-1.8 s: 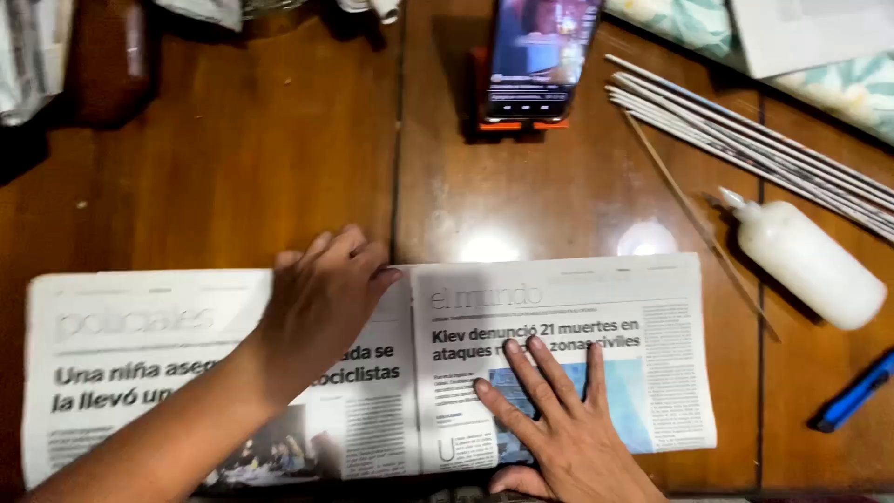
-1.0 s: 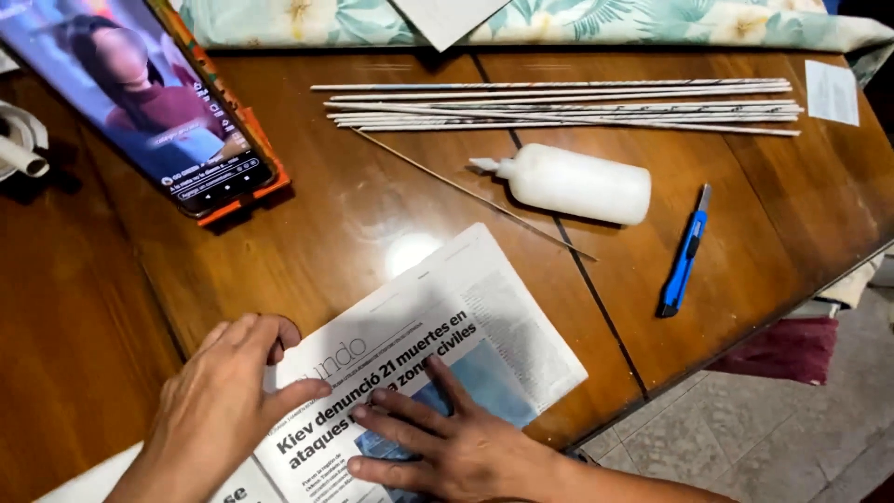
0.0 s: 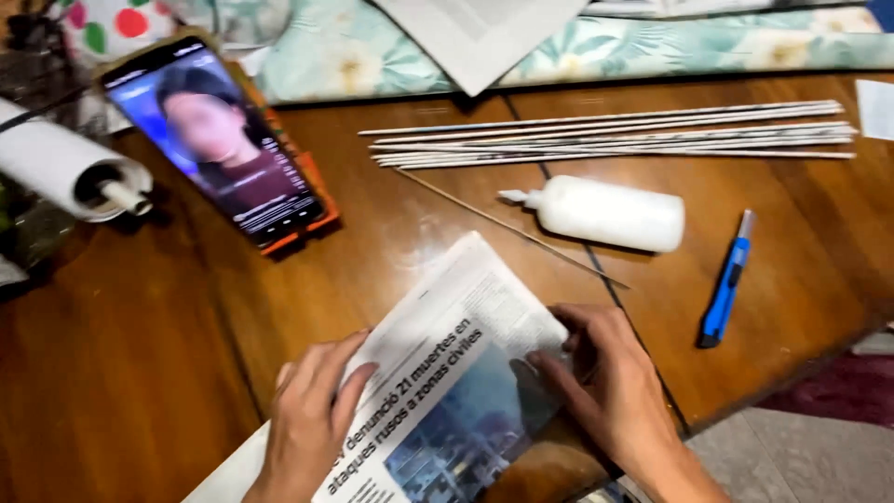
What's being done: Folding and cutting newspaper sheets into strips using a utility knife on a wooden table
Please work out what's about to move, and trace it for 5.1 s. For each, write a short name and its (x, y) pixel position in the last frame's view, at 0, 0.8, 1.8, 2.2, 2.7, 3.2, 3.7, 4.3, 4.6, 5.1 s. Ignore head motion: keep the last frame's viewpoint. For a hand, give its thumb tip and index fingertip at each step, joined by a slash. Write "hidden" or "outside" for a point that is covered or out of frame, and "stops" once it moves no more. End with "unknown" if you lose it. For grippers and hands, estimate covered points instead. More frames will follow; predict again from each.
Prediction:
folded newspaper sheet with Kiev headline: (349, 468) (368, 436) (368, 430) (365, 435) (356, 440) (355, 443) (334, 457) (337, 452) (334, 455) (333, 459)
left hand: (369, 371)/(366, 337) (380, 367)/(375, 326) (384, 364)/(379, 323) (383, 368)/(380, 326) (381, 369)/(380, 329) (375, 365)/(378, 327) (414, 318)/(418, 293) (456, 283)/(462, 266) (403, 316)/(393, 279) (205, 440)/(209, 420)
right hand: (538, 361)/(553, 313) (551, 337)/(572, 350) (550, 337)/(571, 346) (550, 346)/(533, 296) (493, 343)/(466, 300) (477, 341)/(465, 298) (476, 341)/(464, 299) (445, 383)/(443, 311) (447, 376)/(441, 305) (450, 375)/(445, 305)

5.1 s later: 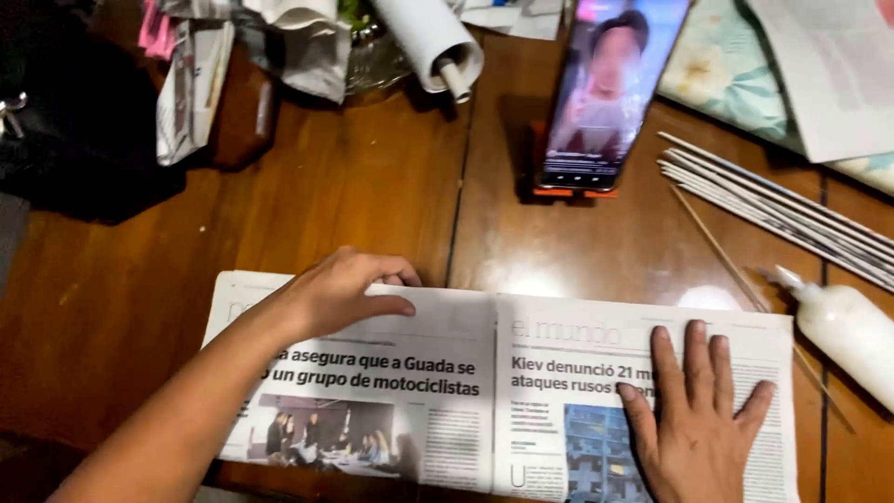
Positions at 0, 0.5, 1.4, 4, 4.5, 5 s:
folded newspaper sheet with Kiev headline: (494, 394) (495, 393) (503, 393) (521, 391) (465, 388) (528, 392)
left hand: (412, 310)/(413, 295) (337, 302)/(350, 286) (317, 299)/(315, 275) (260, 303)/(235, 285) (242, 294)/(238, 291) (261, 297)/(252, 294)
right hand: (626, 393)/(661, 331) (627, 390)/(663, 332) (626, 388)/(659, 330) (680, 388)/(711, 333) unknown

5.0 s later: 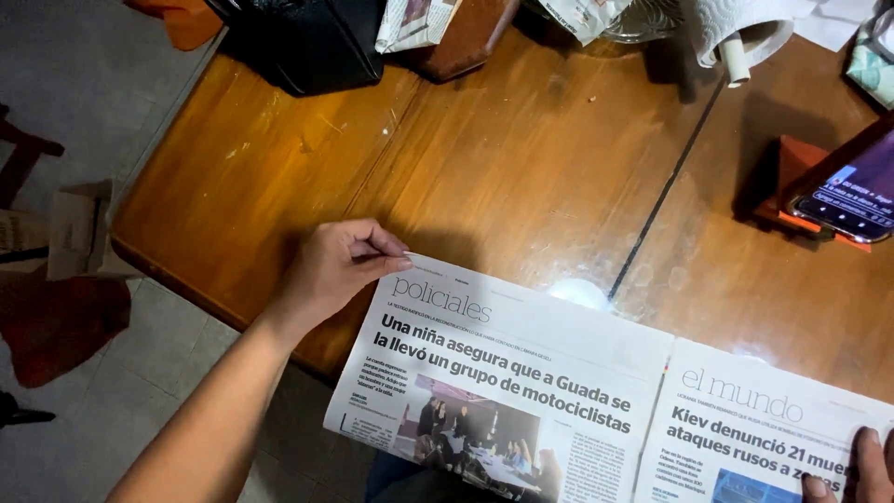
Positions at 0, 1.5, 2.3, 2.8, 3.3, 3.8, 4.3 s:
folded newspaper sheet with Kiev headline: (654, 436) (617, 421) (634, 425) (637, 426) (621, 426) (621, 424) (595, 407)
left hand: (409, 266)/(402, 261) (514, 343)/(416, 261) (644, 437)/(611, 353) outside/(636, 401) outside/(627, 401) outside/(594, 392) (389, 416)/(396, 336)
right hand: (808, 477)/(868, 436) (652, 452)/(720, 434) (654, 432)/(723, 389) (655, 456)/(735, 402) (579, 492)/(746, 413) outside/(762, 426) outside

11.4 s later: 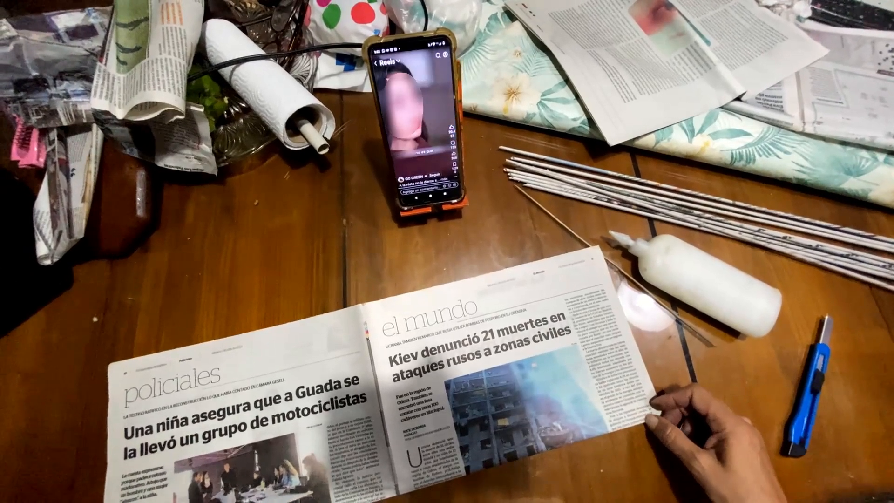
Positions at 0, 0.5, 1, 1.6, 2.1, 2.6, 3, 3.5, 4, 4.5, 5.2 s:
folded newspaper sheet with Kiev headline: (379, 400) (378, 402) (383, 399) (368, 406) (384, 397) (374, 390) (386, 389) (393, 389) (398, 391) (396, 389) (389, 386)
blue utility knife: (807, 393) (807, 393) (807, 393) (867, 405) (805, 409) (724, 382) (679, 339) (686, 386) (693, 415) (695, 430) (669, 445)
right hand: (650, 422)/(651, 411) (652, 424)/(651, 414) (763, 410)/(781, 400) (871, 419)/(886, 407) (804, 424)/(819, 410) (729, 399)/(740, 383) (680, 352)/(688, 336) (688, 393)/(686, 380) (707, 424)/(691, 406) (708, 442)/(696, 422) (682, 460)/(671, 436)

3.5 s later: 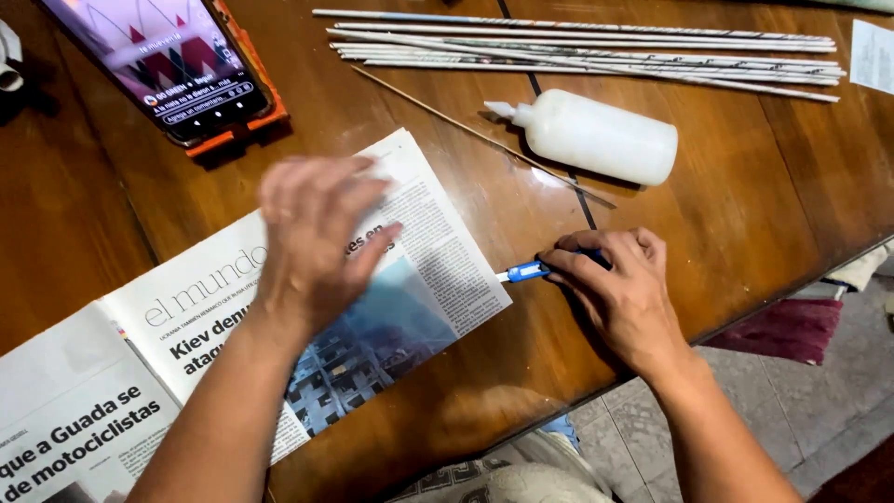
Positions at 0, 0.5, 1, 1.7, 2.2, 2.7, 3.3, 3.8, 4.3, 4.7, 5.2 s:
folded newspaper sheet with Kiev headline: (170, 394) (178, 395) (170, 395) (168, 391) (168, 390) (153, 404) (177, 393) (172, 393) (170, 393) (160, 401) (160, 402)
blue utility knife: (542, 268) (556, 295) (559, 310) (534, 334) (479, 369) (479, 365) (438, 392) (361, 441) (278, 488) (270, 492) outside
left hand: (401, 231)/(387, 187) (474, 362)/(465, 228) (496, 346)/(466, 220) (498, 314)/(467, 218) (494, 317)/(467, 219) (319, 448)/(352, 376) (326, 440)/(335, 381) (321, 449)/(305, 402) (271, 474)/(315, 391) outside/(215, 474) outside
right hand: (550, 272)/(547, 258) (574, 298)/(557, 283) (576, 316)/(564, 298) (553, 341)/(541, 320) (502, 374)/(488, 352) (504, 369)/(490, 349) (468, 391)/(452, 373) (398, 437)/(380, 417) (322, 480)/(302, 460) (316, 482)/(289, 463) (299, 496)/(275, 479)

